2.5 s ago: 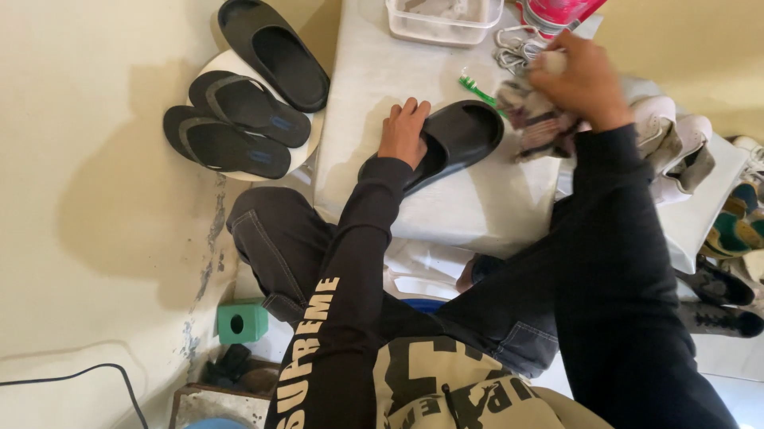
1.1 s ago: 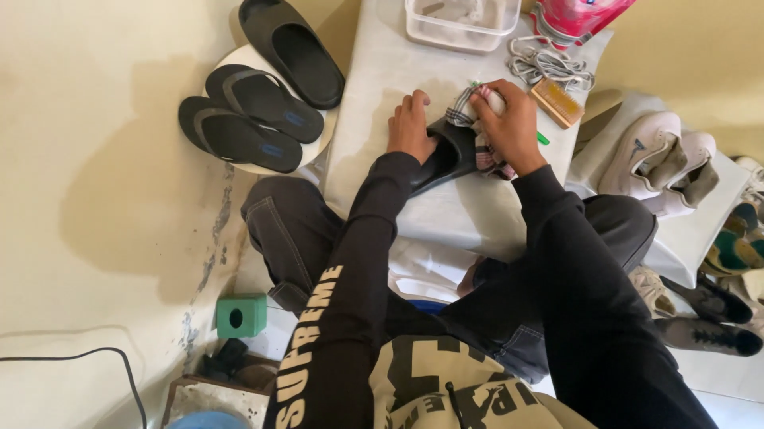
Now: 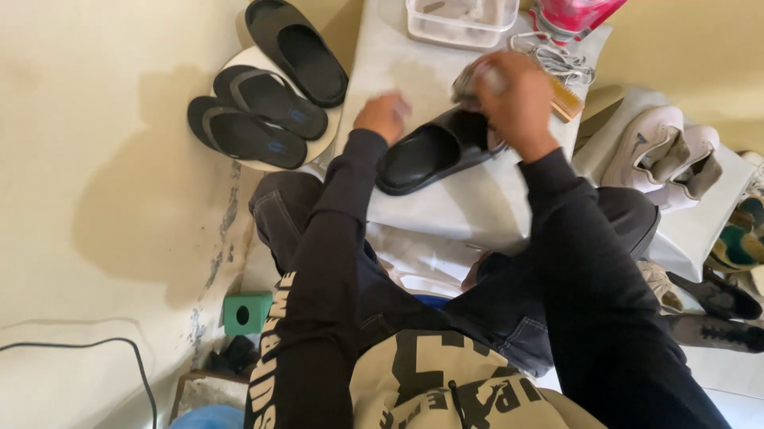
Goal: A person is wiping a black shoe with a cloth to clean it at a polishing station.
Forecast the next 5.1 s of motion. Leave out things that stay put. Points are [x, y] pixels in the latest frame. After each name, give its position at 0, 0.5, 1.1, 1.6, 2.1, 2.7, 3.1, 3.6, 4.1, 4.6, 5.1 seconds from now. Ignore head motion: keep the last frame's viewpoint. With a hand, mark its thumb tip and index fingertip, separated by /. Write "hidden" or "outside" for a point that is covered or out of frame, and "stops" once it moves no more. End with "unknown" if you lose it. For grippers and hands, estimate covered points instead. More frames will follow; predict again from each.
black slide sandal: [439, 150] [439, 150] [448, 150] [445, 147] [450, 143] [453, 141] [454, 140] [456, 138] [457, 134] [461, 127] [452, 119]
plaid cleaning cloth: [477, 95] [493, 110] [459, 122] [399, 161] [416, 165] [504, 134] [504, 108] [522, 168] [569, 139] [463, 164] [476, 148]
left hand: [389, 116]/[409, 112] [503, 78]/[498, 63] [463, 124]/[458, 99] [401, 148]/[397, 126] [412, 141]/[419, 106] [508, 70]/[493, 74] [467, 173]/[444, 96] [453, 177]/[435, 103] [456, 179]/[422, 107] [453, 172]/[424, 111] [461, 157]/[417, 112]
right hand: [482, 70]/[482, 64] [515, 74]/[490, 78] [467, 123]/[471, 115] [481, 119]/[474, 108] [484, 118]/[476, 107] [506, 123]/[515, 96] [495, 96]/[501, 74] [526, 174]/[499, 156] [563, 128]/[578, 111] [472, 186]/[458, 153] [479, 171]/[467, 132]

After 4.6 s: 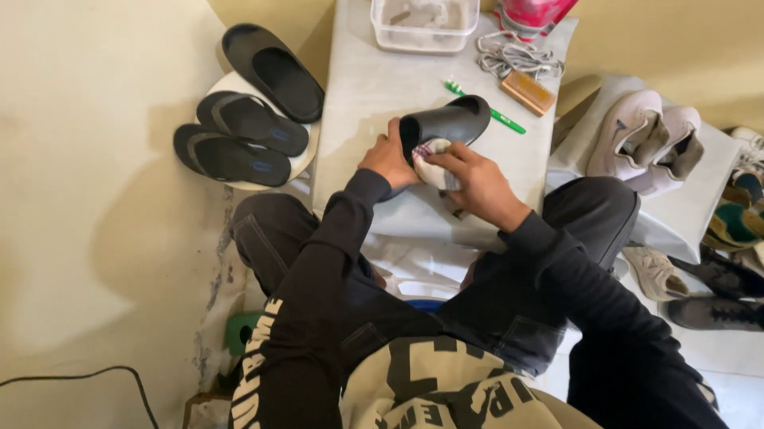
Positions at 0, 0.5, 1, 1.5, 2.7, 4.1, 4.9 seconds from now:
black slide sandal: [434, 133] [424, 127] [428, 126] [415, 109] [412, 111] [419, 112] [418, 117]
plaid cleaning cloth: [438, 169] [448, 153] [512, 92] [429, 120] [430, 141] [461, 146] [461, 121]
left hand: [431, 178]/[398, 122] [436, 163]/[392, 123] [409, 146]/[414, 122] [399, 121]/[405, 103] [415, 117]/[409, 114] [390, 124]/[425, 121] [396, 131]/[431, 127]
right hand: [449, 190]/[431, 160] [453, 175]/[437, 138] [512, 72]/[520, 56] [439, 147]/[426, 104] [427, 157]/[419, 138] [473, 173]/[450, 142] [461, 141]/[453, 107]

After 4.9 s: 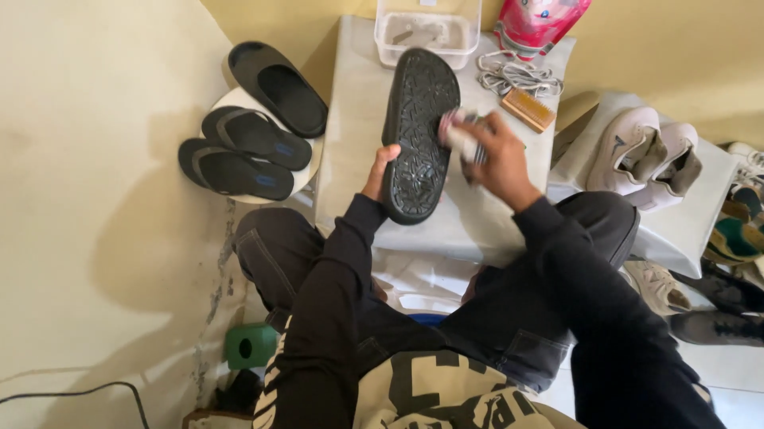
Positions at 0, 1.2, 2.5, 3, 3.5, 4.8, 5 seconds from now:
black slide sandal: [420, 133] [423, 151] [419, 153] [424, 152] [430, 154] [418, 161] [423, 157]
plaid cleaning cloth: [462, 138] [435, 134] [421, 162] [420, 172] [431, 187] [427, 146] [423, 158]
left hand: [399, 147]/[433, 144] [412, 157]/[433, 154] [404, 145]/[430, 154] [421, 142]/[426, 155] [424, 146]/[419, 153] [415, 125]/[437, 144] [418, 131]/[437, 151]
right hand: [462, 158]/[455, 124] [426, 161]/[422, 130] [413, 178]/[407, 167] [418, 191]/[408, 182] [426, 207]/[418, 194] [420, 162]/[417, 153] [418, 177]/[410, 170]

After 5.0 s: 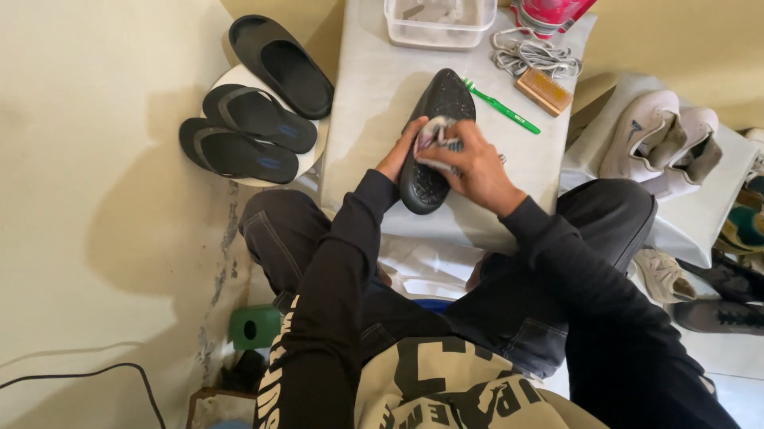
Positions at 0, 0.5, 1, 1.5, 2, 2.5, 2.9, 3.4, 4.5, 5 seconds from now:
plaid cleaning cloth: [437, 142] [433, 186] [495, 136] [489, 127] [488, 129] [480, 142] [471, 157] [458, 183] [496, 126] [487, 123]
left hand: [432, 113]/[450, 134] [434, 111]/[448, 130] [459, 127]/[453, 141] [433, 125]/[445, 139] [428, 120]/[444, 135] stops
right hand: [431, 162]/[423, 154] [434, 209]/[417, 204] [486, 146]/[483, 130] [482, 141]/[477, 129] [484, 147]/[473, 131] [476, 159]/[464, 147] [468, 176]/[455, 166] [453, 204]/[439, 193] [488, 140]/[481, 128] [489, 140]/[472, 129]

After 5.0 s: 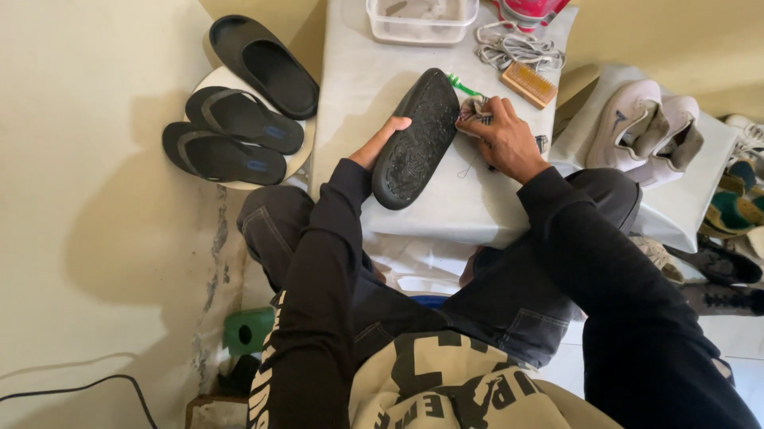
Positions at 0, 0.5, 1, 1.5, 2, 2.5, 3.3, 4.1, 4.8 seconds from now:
plaid cleaning cloth: [474, 117] [460, 144] [431, 193] [413, 196] [479, 94] [472, 82] [460, 80] [448, 96] [462, 126]
left hand: [415, 115]/[427, 131] [418, 117]/[425, 134] [419, 122]/[396, 135] [427, 125]/[397, 133] [414, 128]/[427, 140] [415, 132]/[400, 133] [435, 149]/[413, 93] [434, 152]/[411, 97] [431, 172]/[401, 91]
right hand: [477, 134]/[460, 123] [459, 164]/[446, 153] [422, 210]/[420, 200] [402, 204]/[403, 199] [467, 94]/[468, 79] [456, 85]/[454, 75] [448, 84]/[446, 73] [440, 113]/[432, 106] [460, 117]/[462, 99]

